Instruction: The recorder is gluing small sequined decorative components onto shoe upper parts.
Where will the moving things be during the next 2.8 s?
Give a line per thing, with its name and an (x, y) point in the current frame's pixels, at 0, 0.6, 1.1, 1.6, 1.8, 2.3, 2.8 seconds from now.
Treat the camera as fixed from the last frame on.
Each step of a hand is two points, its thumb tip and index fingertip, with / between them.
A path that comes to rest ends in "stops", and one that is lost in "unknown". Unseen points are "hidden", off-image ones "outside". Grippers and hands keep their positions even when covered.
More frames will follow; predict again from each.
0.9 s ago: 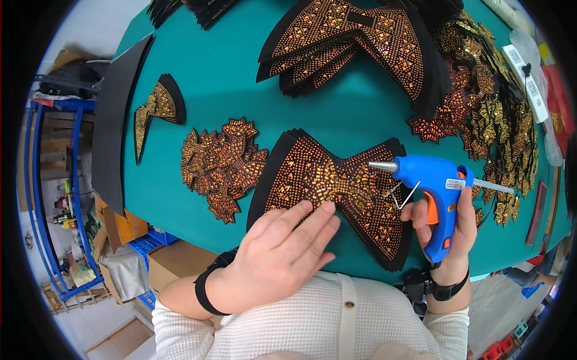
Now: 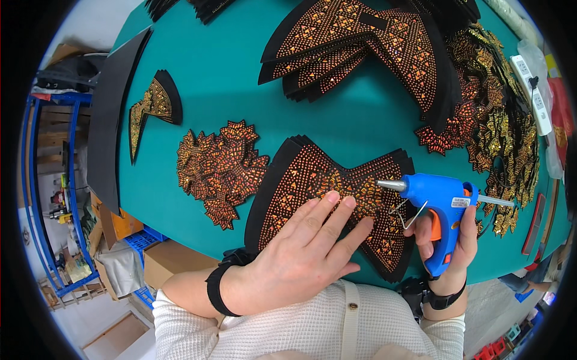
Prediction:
blue hot glue gun: (440, 200) (439, 196) (441, 191) (438, 193) (439, 192) stops
left hand: (351, 269)/(364, 224) (350, 274)/(366, 222) (316, 223)/(317, 193) (311, 218)/(315, 190) (292, 205)/(291, 171) (285, 197)/(274, 155) (275, 199)/(269, 162)

